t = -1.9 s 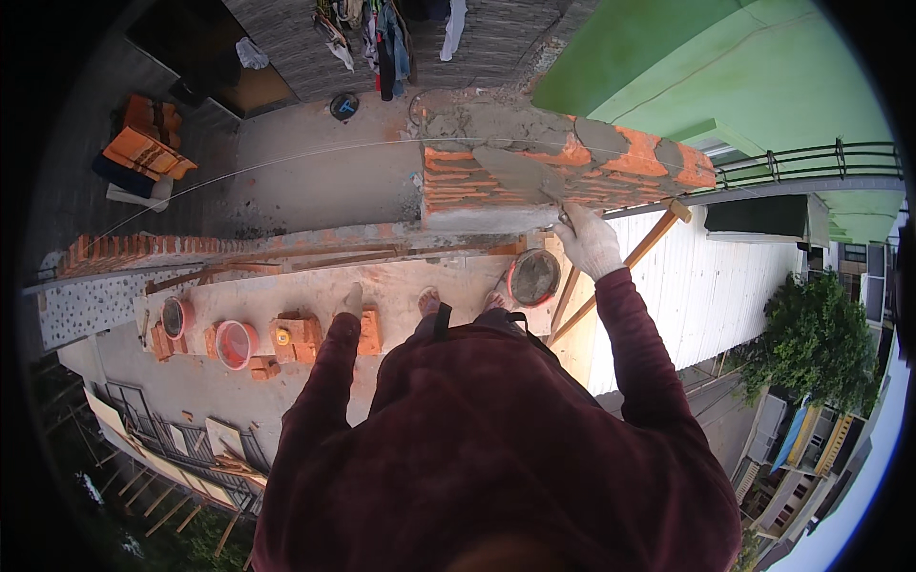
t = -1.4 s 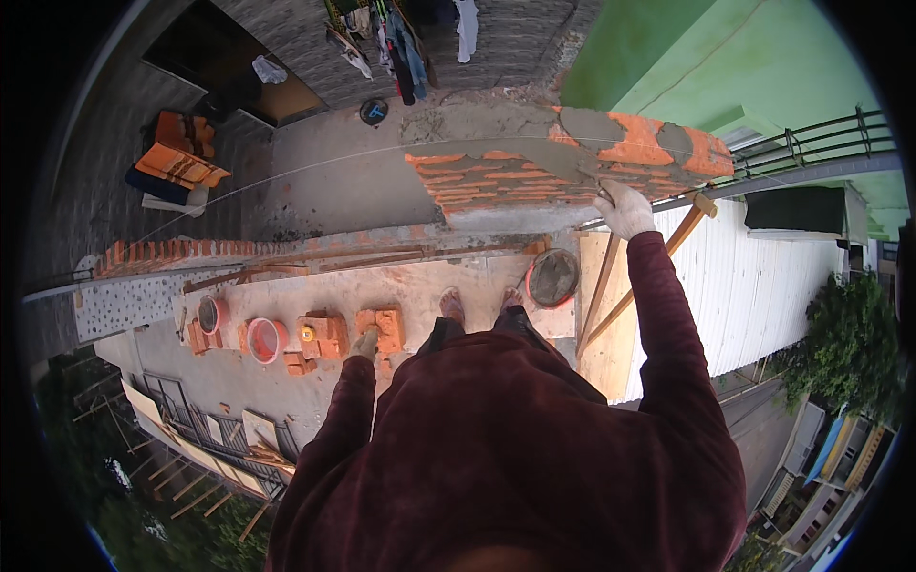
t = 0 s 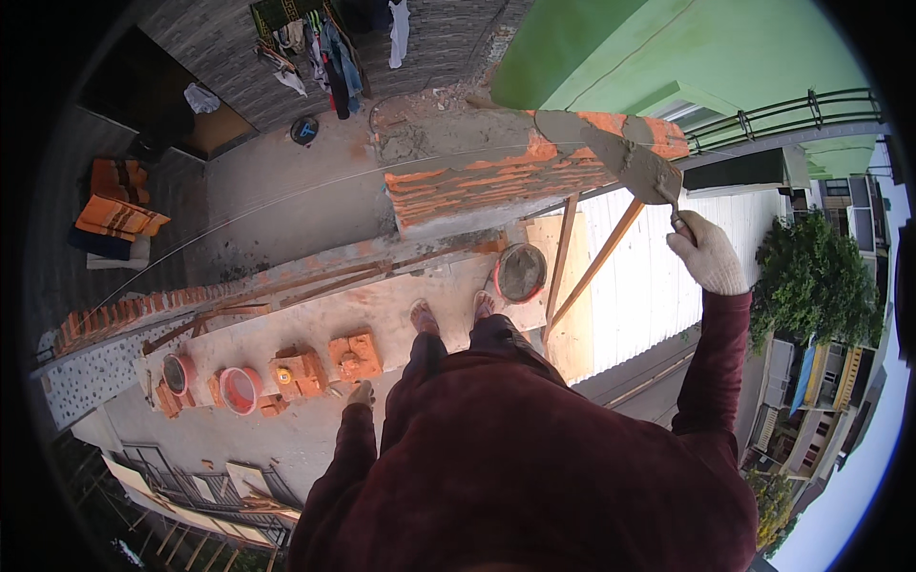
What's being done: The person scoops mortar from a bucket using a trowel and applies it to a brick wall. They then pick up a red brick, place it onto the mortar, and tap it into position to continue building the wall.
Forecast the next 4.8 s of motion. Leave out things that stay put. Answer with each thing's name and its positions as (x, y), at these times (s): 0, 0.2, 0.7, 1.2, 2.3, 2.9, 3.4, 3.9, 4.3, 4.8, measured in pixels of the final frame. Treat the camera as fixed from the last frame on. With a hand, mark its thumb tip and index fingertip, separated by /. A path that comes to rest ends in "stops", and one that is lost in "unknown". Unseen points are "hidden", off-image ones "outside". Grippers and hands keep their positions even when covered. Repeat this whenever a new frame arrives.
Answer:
steel trowel with wooden handle: (644, 172) (604, 269) (537, 270) (518, 282) (516, 286) (627, 193) (619, 124) (555, 154) (549, 172) (597, 218)
left hand: (368, 375)/(372, 381) (385, 348)/(381, 350) (429, 377)/(418, 348) (430, 376)/(423, 353) (426, 365)/(421, 341) (430, 346)/(412, 331) (405, 379)/(387, 375) (403, 331)/(397, 327) (401, 372)/(396, 372) (437, 425)/(420, 425)
right hand: (673, 237)/(678, 229) (622, 308)/(627, 304) (536, 292)/(536, 292) (513, 297)/(514, 306) (512, 318)/(512, 315) (672, 252)/(666, 239) (647, 182)/(652, 175) (585, 191)/(588, 190) (584, 199)/(589, 199) (626, 247)/(628, 248)

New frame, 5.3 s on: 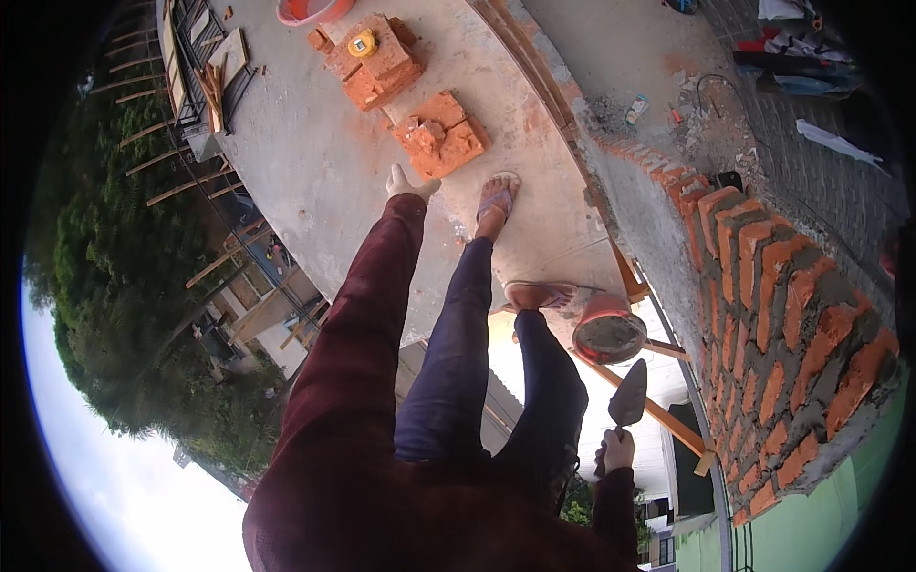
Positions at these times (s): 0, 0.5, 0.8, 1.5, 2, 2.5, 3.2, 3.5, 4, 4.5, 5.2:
steel trowel with wooden handle: (627, 402) (615, 399) (615, 397) (606, 391) (601, 384) (606, 378) (600, 350) (693, 468) outside (615, 543) (559, 504)
whole red brick: (452, 149) (452, 149) (452, 149) (458, 146) (466, 148) (464, 143) (509, 236) (644, 485) outside hidden (859, 425)
small broken brick piece: (426, 133) (417, 128) (372, 142) hidden hidden hidden hidden hidden hidden hidden hidden
left hand: (438, 184)/(396, 166) (460, 159)/(470, 135) (386, 157)/(368, 138) (462, 169)/(445, 133) (472, 173)/(454, 129) (477, 159)/(454, 137) (494, 241)/(495, 195) (632, 482)/(654, 403) outside/(798, 522) unknown
right hand: (607, 432)/(612, 436) (601, 429)/(600, 431) (603, 423)/(601, 424) (589, 416)/(593, 421) (585, 412)/(587, 417) (589, 409)/(592, 412) (559, 405)/(580, 379) (602, 505)/(657, 469) outside (583, 530)/(589, 518) (526, 486)/(528, 480)

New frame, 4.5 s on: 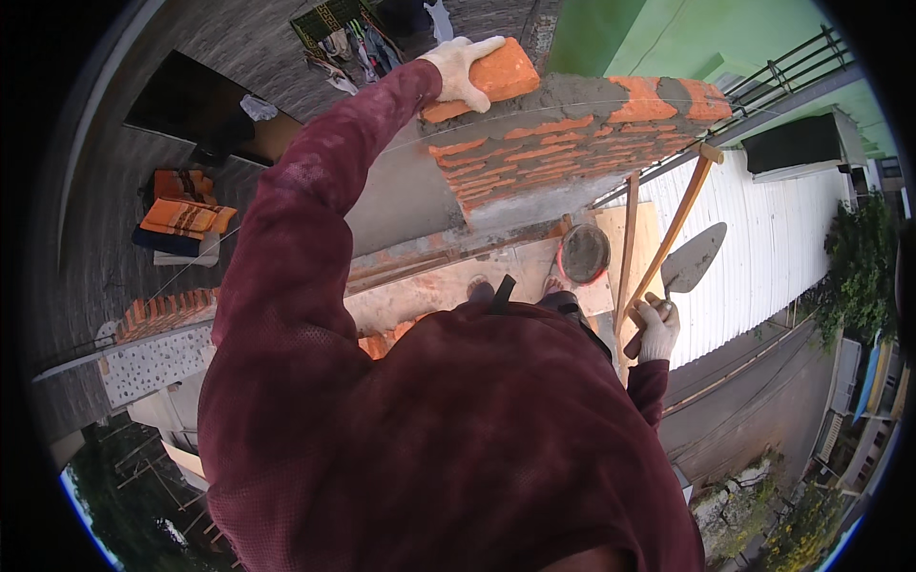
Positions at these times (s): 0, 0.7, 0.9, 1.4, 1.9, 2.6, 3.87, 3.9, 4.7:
steel trowel with wooden handle: (684, 269) (661, 321) (658, 310) (646, 182) (490, 66) (497, 54) (455, 75) (454, 81) (451, 85)
whole red brick: (484, 79) (476, 103) (477, 105) (464, 103) (467, 107) stops
left hand: (479, 106)/(498, 39) (473, 129)/(493, 65) (474, 131)/(491, 67) (433, 116)/(431, 78) (439, 114)/(436, 85) (444, 117)/(434, 90) (436, 130)/(421, 112) (436, 130)/(420, 112) (425, 126)/(416, 110)
right hand: (644, 303)/(650, 296) (625, 347)/(629, 345) (625, 339)/(629, 336) (621, 269)/(631, 242) (490, 116)/(504, 87) (502, 104)/(512, 91) (467, 161)/(477, 125) (466, 166)/(476, 130) (444, 159)/(467, 125)

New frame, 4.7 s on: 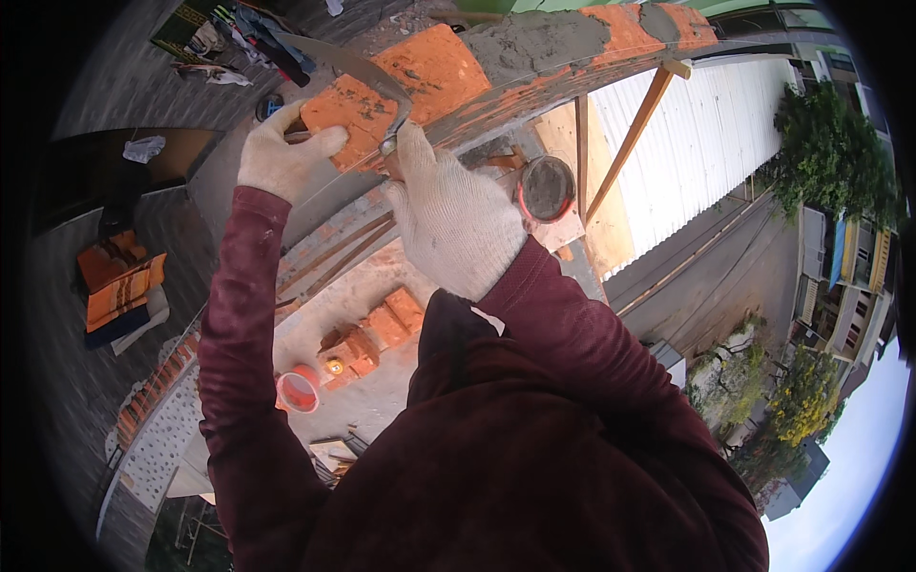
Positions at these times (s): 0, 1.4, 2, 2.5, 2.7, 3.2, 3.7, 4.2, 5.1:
steel trowel with wooden handle: (365, 77) (355, 88) (373, 77) (641, 141) (619, 254) (565, 205) (584, 229) outside outside
whole red brick: (396, 94) (401, 91) (395, 91) (408, 90) (408, 90) (408, 90) (408, 90) (400, 93) (369, 101)
left hand: (339, 134)/(319, 108) (352, 127)/(329, 106) (345, 129)/(310, 97) (322, 199)/(301, 160) (446, 315)/(441, 295) (467, 332)/(447, 302) (462, 316)/(458, 311) (343, 96)/(320, 63) (352, 93)/(337, 58)
right hand: (389, 201)/(409, 137) (392, 190)/(409, 140) (413, 186)/(434, 141) (634, 267)/(617, 238) (616, 295)/(621, 292) (566, 229)/(565, 214) (585, 277)/(581, 259) (361, 70)/(370, 41) (308, 59)/(315, 62)

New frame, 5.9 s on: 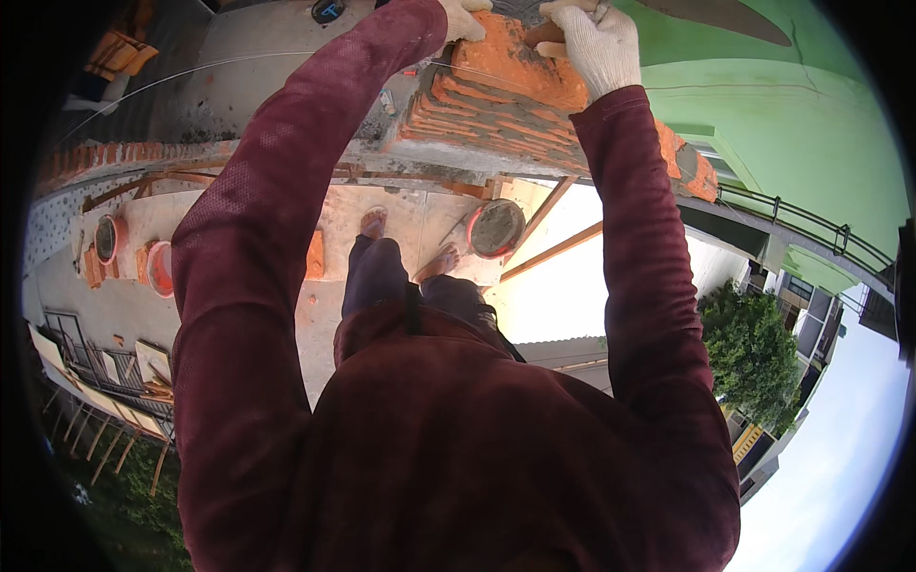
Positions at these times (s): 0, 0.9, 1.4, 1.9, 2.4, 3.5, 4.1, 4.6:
steel trowel with wooden handle: (687, 13) (467, 278) (670, 211) (614, 24) (586, 36) (495, 134) (592, 160) (581, 18)
whole red brick: (515, 60) (511, 28) (519, 53) (534, 71) (523, 64) (518, 58) (514, 57) (536, 57)
left hand: (475, 40)/(486, 11) (486, 35)/outside (459, 30)/outside (486, 55)/(530, 33) (490, 54)/(533, 35) (504, 49)/(511, 30) (495, 50)/(512, 27) (547, 138)/(562, 79)
right hand: (559, 3)/(554, 8) (448, 262)/(434, 262) (632, 189)/(626, 179) (595, 21)/(598, 22) (600, 16)/(601, 25) (493, 168)/(505, 161) (596, 199)/(597, 189) (622, 72)/(628, 67)

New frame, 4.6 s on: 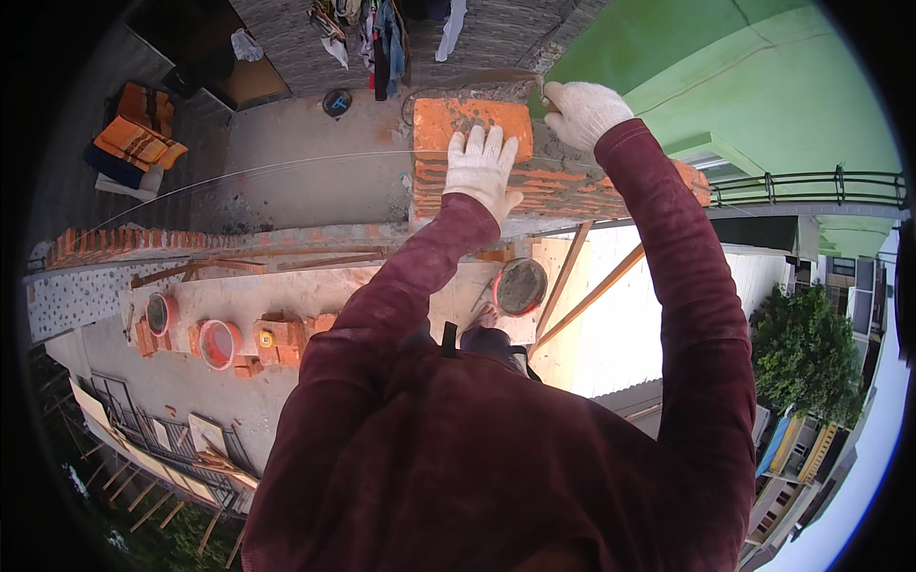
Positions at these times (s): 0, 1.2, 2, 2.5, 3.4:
steel trowel with wooden handle: (504, 79) (506, 257) (418, 202) (523, 313) (510, 302)
left hand: (512, 193)/(508, 137) (423, 331)/(416, 333) (408, 335)/(408, 334) (407, 361)/(394, 336) (397, 356)/(394, 337)
right hand: (553, 113)/(560, 106) (518, 316)/(528, 303) (381, 262)/(392, 255) (518, 346)/(524, 342) (504, 323)/(505, 325)

